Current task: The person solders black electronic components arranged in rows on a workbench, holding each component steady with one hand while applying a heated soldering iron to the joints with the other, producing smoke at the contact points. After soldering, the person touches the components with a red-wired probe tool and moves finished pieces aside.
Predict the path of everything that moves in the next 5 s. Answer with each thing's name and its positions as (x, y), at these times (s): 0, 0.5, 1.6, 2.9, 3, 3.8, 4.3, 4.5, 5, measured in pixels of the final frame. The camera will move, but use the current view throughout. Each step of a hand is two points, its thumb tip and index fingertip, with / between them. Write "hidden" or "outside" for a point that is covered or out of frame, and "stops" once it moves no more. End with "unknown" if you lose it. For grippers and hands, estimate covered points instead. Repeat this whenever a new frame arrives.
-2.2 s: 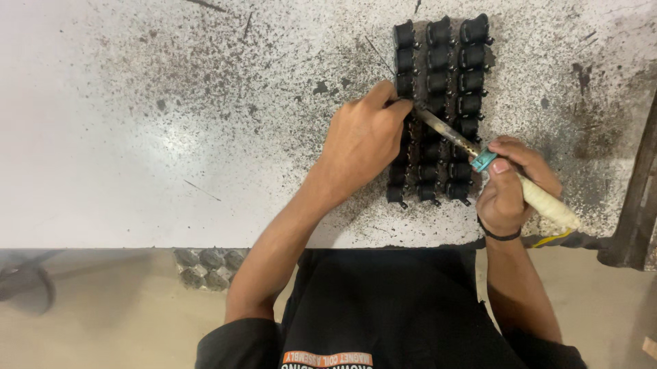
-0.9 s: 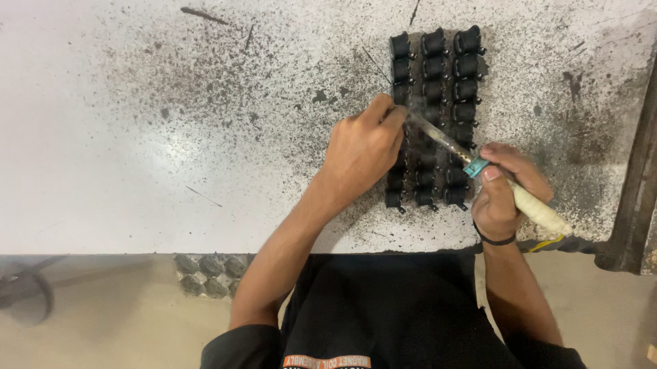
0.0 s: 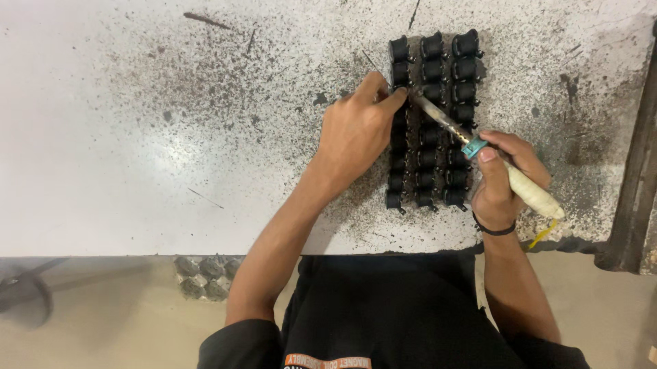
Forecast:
soldering iron with teal collar and yellow cord: (486, 157) (488, 154) (492, 155) (494, 128) (494, 128) (498, 120) (498, 122) (495, 122) (512, 97)
thin solder wire: hidden hidden (321, 230) (313, 226) (314, 226) (319, 224) (321, 224) (321, 224) (309, 238)
left hand: (380, 108)/(398, 94) (387, 104)/(396, 97) (392, 106)/(398, 100) (381, 86)/(397, 73) (386, 82)/(399, 70) (393, 80)/(397, 74) (392, 79)/(400, 70) (391, 80)/(399, 69) (384, 36)/(423, 6)
right hand: (489, 150)/(490, 139) (491, 147)/(489, 134) (493, 151)/(494, 136) (494, 123)/(503, 120) (493, 124)/(501, 121) (504, 110)/(508, 111) (502, 111)/(509, 109) (497, 115)/(505, 113) (520, 81)/(526, 74)

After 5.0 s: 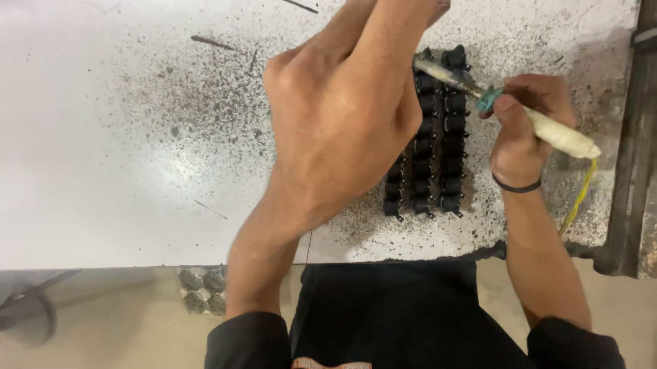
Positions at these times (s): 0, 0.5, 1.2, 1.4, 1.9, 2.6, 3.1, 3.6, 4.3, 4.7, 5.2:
soldering iron with teal collar and yellow cord: (503, 107) (484, 107) (486, 104) (487, 103) (485, 103) (528, 111) (510, 123) (488, 127) (483, 133) (538, 127) (609, 234)
thin solder wire: (310, 244) (316, 228) (318, 228) (319, 226) (320, 223) hidden hidden hidden hidden hidden hidden
left hand: (376, 54)/(410, 28) (384, 70)/(394, 59) (391, 70)/(395, 63) (389, 67)/(399, 60) (389, 63)/(395, 59) (62, 168)/(60, 138) (130, 45)/(155, 15) (382, 93)/(387, 83) (387, 88)/(393, 80) (388, 69)/(393, 57) (416, 60)/(419, 44)
right hand: (509, 92)/(515, 85) (481, 95)/(479, 86) (489, 85)/(482, 75) (493, 87)/(484, 77) (488, 84)/(484, 77) (530, 102)/(543, 84) (514, 108)/(517, 104) (481, 116)/(493, 112) (471, 128)/(484, 115) (535, 115)/(548, 101) (611, 233)/(616, 223)

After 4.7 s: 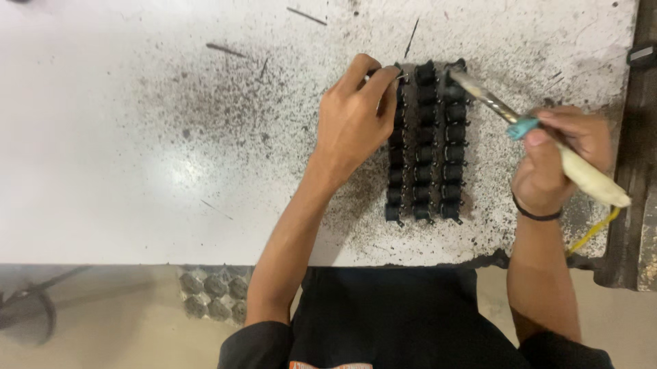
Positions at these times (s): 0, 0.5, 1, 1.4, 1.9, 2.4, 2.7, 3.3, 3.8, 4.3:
soldering iron with teal collar and yellow cord: (535, 136) (607, 245) outside outside outside outside hidden hidden hidden hidden
soldering iron with cream handle and green cord: hidden hidden hidden hidden hidden (479, 191) (510, 175) (515, 119) (506, 126) (506, 122)
left hand: (391, 78)/(397, 67) (420, 71)/(422, 56) (399, 72)/(404, 50) (341, 97)/(359, 104) (476, 276)/(485, 271) (488, 229)/(497, 226) (471, 210)/(492, 207) (398, 81)/(412, 64) (406, 84)/(413, 76) (410, 77)/(414, 77)
right hand: (533, 126)/(546, 113) (610, 246)/(616, 236) outside (650, 263)/outside (609, 267)/(628, 257) (439, 285)/(451, 270) (570, 196)/(529, 153) (525, 121)/(517, 114) (504, 125)/(506, 111) (509, 122)/(506, 114)

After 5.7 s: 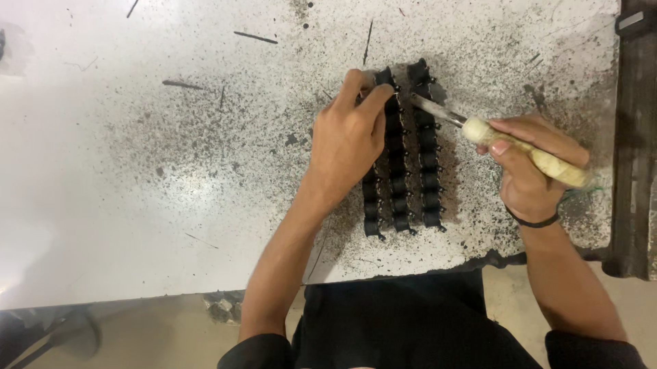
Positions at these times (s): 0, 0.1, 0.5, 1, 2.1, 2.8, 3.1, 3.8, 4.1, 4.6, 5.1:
soldering iron with cream handle and green cord: (498, 139) (495, 141) (495, 131) (504, 131) (492, 160) (506, 154) (499, 156) (497, 187) (494, 180) stops
left hand: (374, 101)/(384, 89) (378, 106)/(388, 95) (379, 102)/(392, 95) (382, 107)/(391, 98) (385, 124)/(393, 116) (385, 130)/(396, 120) (386, 126)/(394, 117) (384, 150)/(394, 137) (391, 148)/(400, 138) (393, 152)/(399, 141) (388, 150)/(398, 137)
right hand: (502, 133)/(498, 121) (493, 141)/(491, 130) (500, 129)/(493, 123) (510, 133)/(511, 124) (496, 159)/(493, 148) (509, 152)/(502, 147) (506, 151)/(500, 146) (502, 189)/(500, 174) (502, 181)/(496, 171) (509, 181)/(503, 174) (503, 179)/(499, 173)

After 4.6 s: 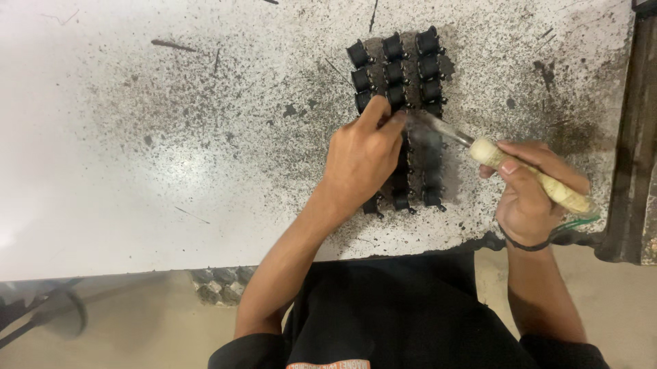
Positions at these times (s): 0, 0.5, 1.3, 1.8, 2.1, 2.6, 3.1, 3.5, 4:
soldering iron with cream handle and green cord: (501, 161) (498, 164) (531, 160) (496, 188) (499, 182) (510, 186) (501, 187) (508, 206) (502, 203)
left hand: (394, 130)/(401, 118) (389, 127)/(400, 114) (391, 120)/(395, 113) (389, 150)/(401, 136) (398, 152)/(403, 144) (392, 153)/(403, 139) (389, 147)/(403, 130) (384, 164)/(393, 148) (389, 176)/(403, 153)
right hand: (510, 163)/(504, 156) (504, 161)/(500, 155) (531, 161)/(526, 149) (502, 189)/(495, 176) (507, 181)/(499, 173) (513, 187)/(507, 175) (504, 188)/(503, 172) (521, 208)/(517, 193) (507, 200)/(499, 190)

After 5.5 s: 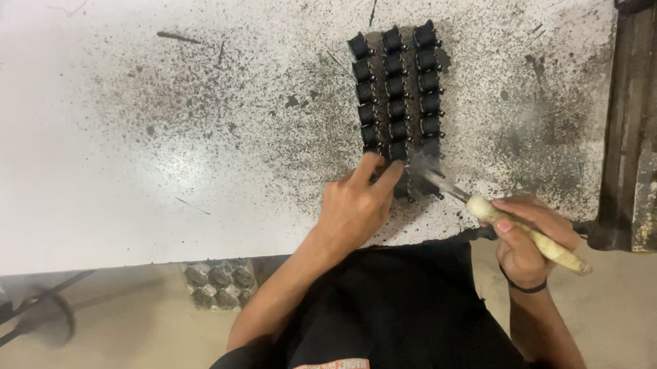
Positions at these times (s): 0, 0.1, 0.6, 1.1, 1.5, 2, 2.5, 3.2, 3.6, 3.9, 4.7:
soldering iron with cream handle and green cord: (499, 218) (496, 219) (495, 214) (498, 221) (498, 219) (505, 244) (494, 236) (499, 243) (494, 241) (494, 239) (516, 230)
left hand: (384, 182)/(394, 164) (386, 185)/(399, 167) (395, 188)/(402, 173) (394, 185)/(401, 167) (392, 184)/(399, 167) (387, 201)/(392, 186) (394, 211)/(403, 189) (390, 209)/(401, 189) (386, 206)/(400, 189) (390, 201)/(402, 184) (401, 207)/(423, 186)
right hand: (507, 218)/(502, 203) (499, 222)/(496, 208) (499, 216)/(492, 201) (500, 222)/(498, 210) (498, 219)/(493, 207) (511, 245)/(509, 227) (497, 238)/(491, 220) (506, 245)/(503, 229) (497, 243)/(495, 228) (495, 237)/(493, 225) (534, 227)/(516, 221)

